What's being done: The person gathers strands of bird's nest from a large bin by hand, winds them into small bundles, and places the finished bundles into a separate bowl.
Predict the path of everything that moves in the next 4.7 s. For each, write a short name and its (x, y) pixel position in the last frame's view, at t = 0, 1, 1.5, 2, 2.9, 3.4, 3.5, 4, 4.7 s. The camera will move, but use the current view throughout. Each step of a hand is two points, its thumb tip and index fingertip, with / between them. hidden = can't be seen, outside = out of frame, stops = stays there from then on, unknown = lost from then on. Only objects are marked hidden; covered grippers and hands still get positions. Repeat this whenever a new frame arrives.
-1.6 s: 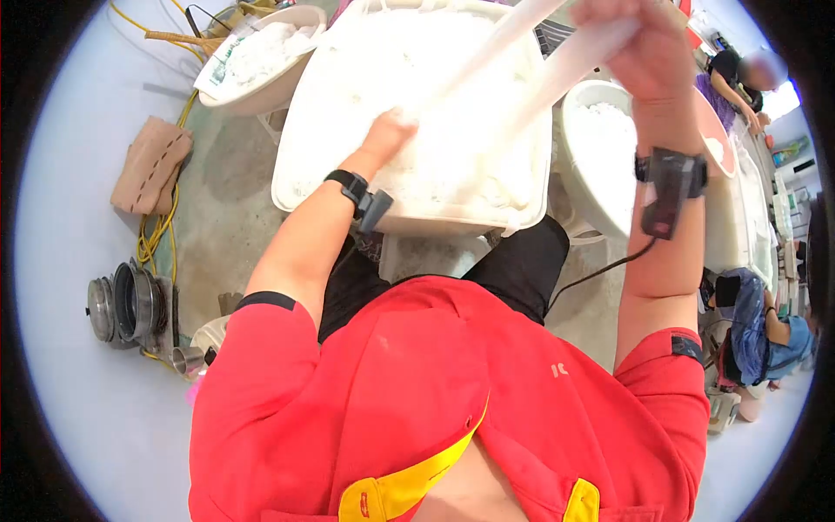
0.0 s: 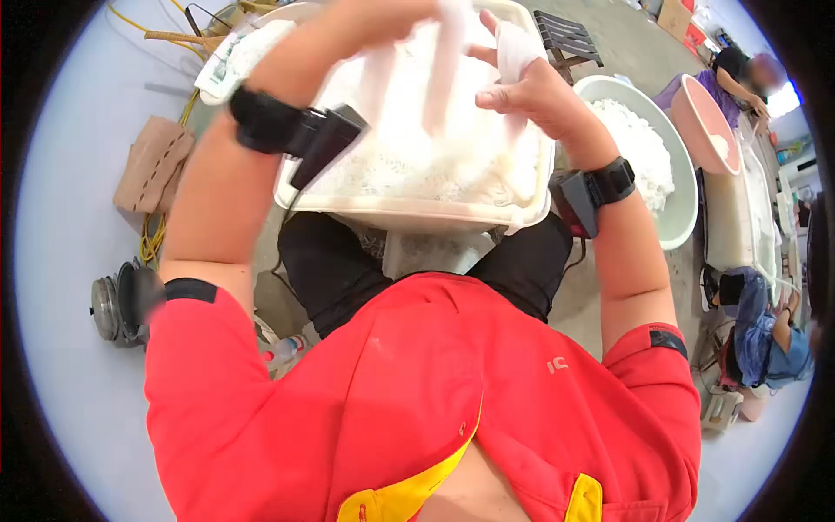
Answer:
long bundle of white strands: (511, 52) (527, 61) (510, 75) (540, 62) (535, 76) (529, 57) (554, 34) (552, 55) (575, 46)
left hand: (402, 18)/(406, 19) outside (471, 122)/(469, 116) (285, 21)/(302, 11) (448, 90)/(440, 90) (453, 139)/(456, 130) (427, 150)/(426, 141) outside (416, 138)/(415, 131)
right hand: (475, 96)/(483, 22) (495, 94)/(507, 29) (508, 87)/(508, 27) (544, 82)/(550, 29) (501, 101)/(517, 57) (518, 68)/(517, 24) (554, 47)/(547, 23) (518, 79)/(530, 32) (566, 71)/(567, 19)

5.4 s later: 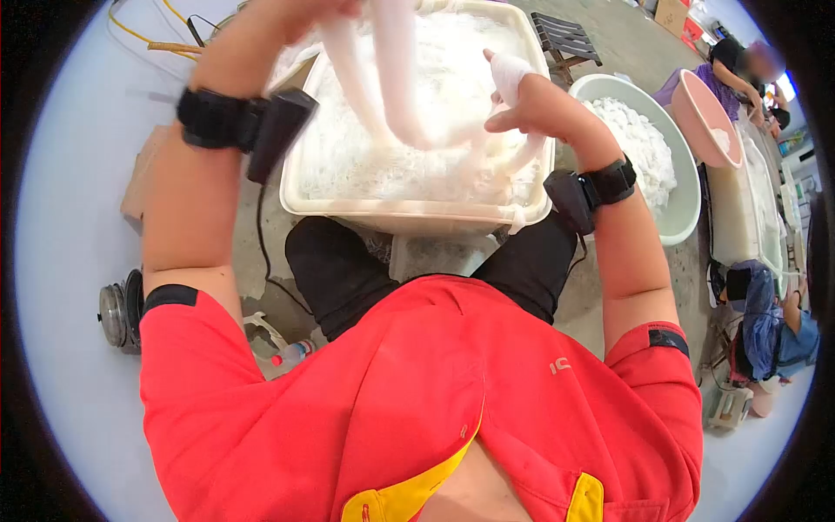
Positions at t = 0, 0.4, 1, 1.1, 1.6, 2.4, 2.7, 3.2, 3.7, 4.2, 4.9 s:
long bundle of white strands: (509, 78) (525, 60) (623, 59) (598, 53) (488, 86) (476, 115) (542, 91) (505, 117) (491, 120) (503, 120) (509, 137)
small twisted bundle of white strands: hidden hidden hidden hidden hidden hidden hidden hidden hidden (426, 128) (354, 57)
left hand: outside (465, 87)/(458, 78) outside unknown
right hand: (491, 123)/(484, 57) (495, 88)/(496, 36) (601, 65)/(603, 25) (570, 67)/(575, 24) (461, 125)/(467, 71) (464, 156)/(457, 91) (518, 111)/(521, 62) (488, 154)/(482, 85) (470, 142)/(474, 93) (482, 142)/(476, 94) (489, 168)/(481, 121)

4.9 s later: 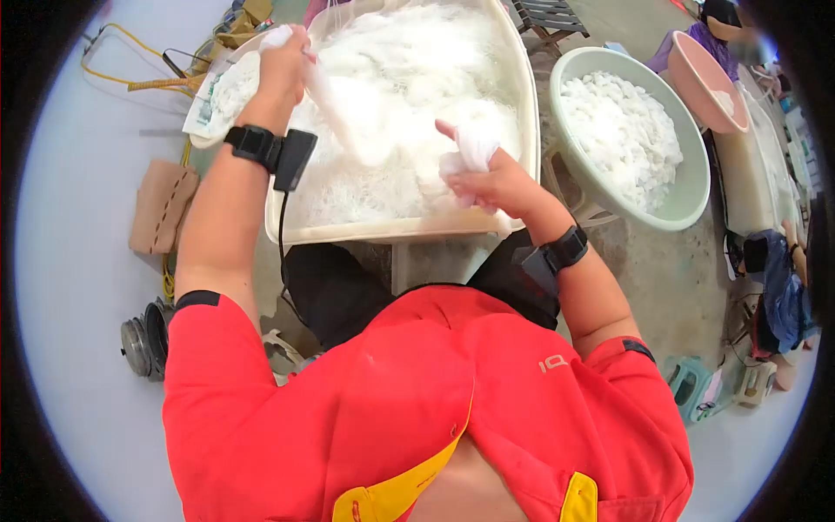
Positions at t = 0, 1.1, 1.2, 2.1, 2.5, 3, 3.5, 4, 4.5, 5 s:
long bundle of white strands: (475, 144) (507, 184) (507, 184) (513, 174) (495, 130) (449, 118) (529, 90) (547, 58) (543, 71) (558, 83)
small twisted bundle of white strands: (313, 76) (530, 109) (540, 106) (533, 96) stops
left hand: (302, 26)/(307, 37) (591, 119)/(568, 101) (604, 103)/(581, 95) (591, 67)/(583, 69) (409, 179)/(414, 157) (457, 199)/(459, 179) (335, 181)/(334, 154) (433, 193)/(448, 170) (375, 179)/(388, 151) (362, 194)/(371, 190)
right hand: (455, 183)/(443, 129) (504, 214)/(484, 183) (504, 213)/(483, 173) (501, 203)/(486, 164) (474, 151)/(463, 112) (436, 101)/(427, 60) (499, 117)/(489, 77) (521, 82)/(507, 42) (516, 97)/(497, 58) (532, 109)/(515, 70)

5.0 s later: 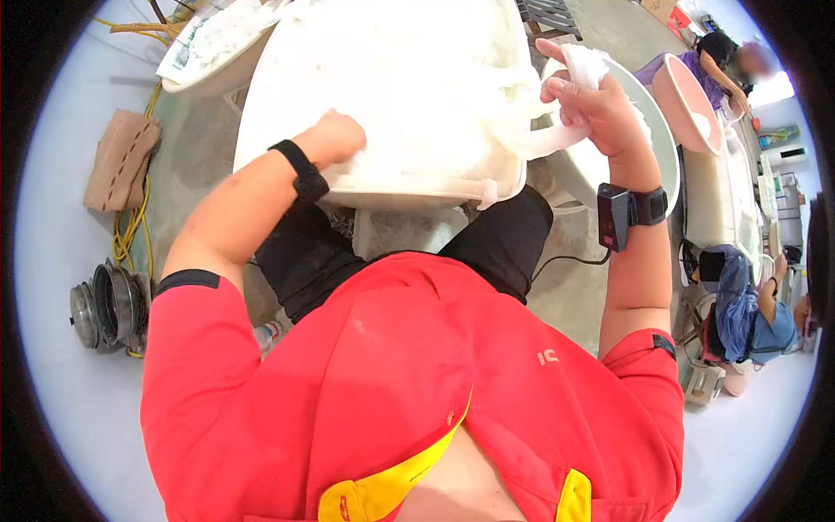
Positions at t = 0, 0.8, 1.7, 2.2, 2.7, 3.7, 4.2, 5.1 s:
long bundle of white strands: (582, 68) (542, 9) (438, 149) (424, 145) (500, 129) (495, 136) (475, 125) (423, 138)
left hand: (345, 148)/(353, 147) (330, 155)/(322, 147) (324, 146)/(316, 137) (330, 147)/(318, 134) (329, 152)/(320, 134) (392, 170)/(397, 170) (322, 141)/(317, 143) (320, 133)/(320, 143)
right hand: (556, 84)/(542, 48) outside (446, 157)/(449, 137) (435, 160)/(429, 145) (484, 139)/(492, 122) (485, 146)/(494, 126) (473, 131)/(477, 121) (434, 145)/(433, 134)

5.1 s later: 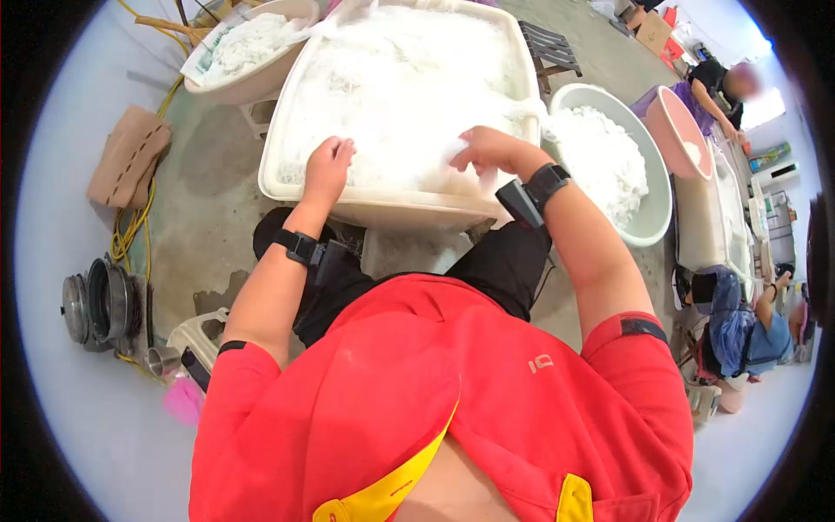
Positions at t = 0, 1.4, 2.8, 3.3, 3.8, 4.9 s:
long bundle of white strands: (450, 157) (399, 221) (416, 224) (439, 211) stops
thin translucent white strand: hidden hidden (541, 61) (515, 111) (476, 181) (466, 175)
left hand: (352, 145)/(350, 156) (394, 216)/(416, 216) (404, 218)/(409, 216) (378, 233)/(382, 235) (438, 178)/(443, 181) (458, 172)/(466, 176)
right hand: (457, 164)/(455, 156) (420, 233)/(427, 225) (628, 9)/(627, 9) (513, 41)/(516, 40) (504, 166)/(479, 165) (524, 165)/(467, 156)

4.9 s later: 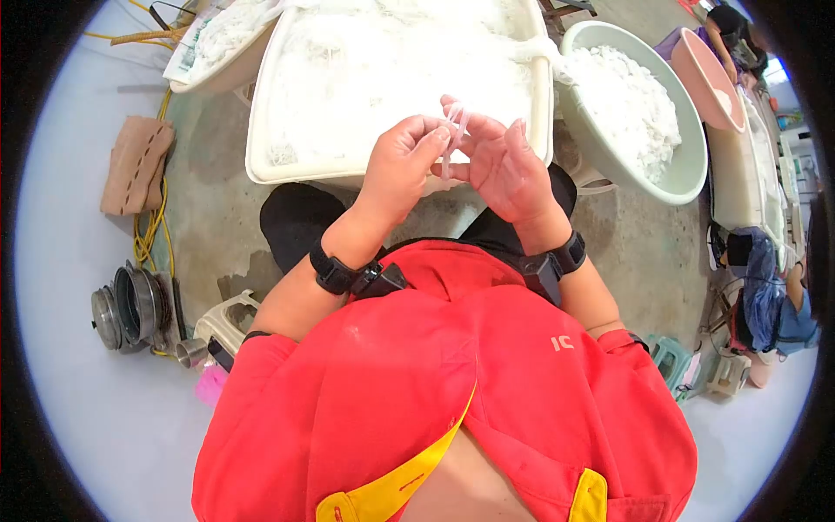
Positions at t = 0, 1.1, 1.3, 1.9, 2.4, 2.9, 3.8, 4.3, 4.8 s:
thin translucent white strand: (451, 133) (452, 134) (453, 134) hidden hidden hidden (457, 158) (469, 163) (457, 175)
left hand: (441, 131)/(455, 134) (447, 134)/(453, 140) (447, 134)/(455, 140) (402, 94)/(421, 106) (373, 86)/(386, 97) (339, 114)/(350, 126) (359, 463)/(404, 442) (391, 420)/(431, 389) (415, 415)/(446, 381)
right hand: (524, 114)/(450, 109) (518, 120)/(452, 114) (519, 120)/(452, 116) (490, 57)/(496, 49) (434, 183)/(425, 167) (404, 422)/(411, 365) (526, 108)/(454, 115) (522, 123)/(456, 128) (513, 129)/(445, 139)

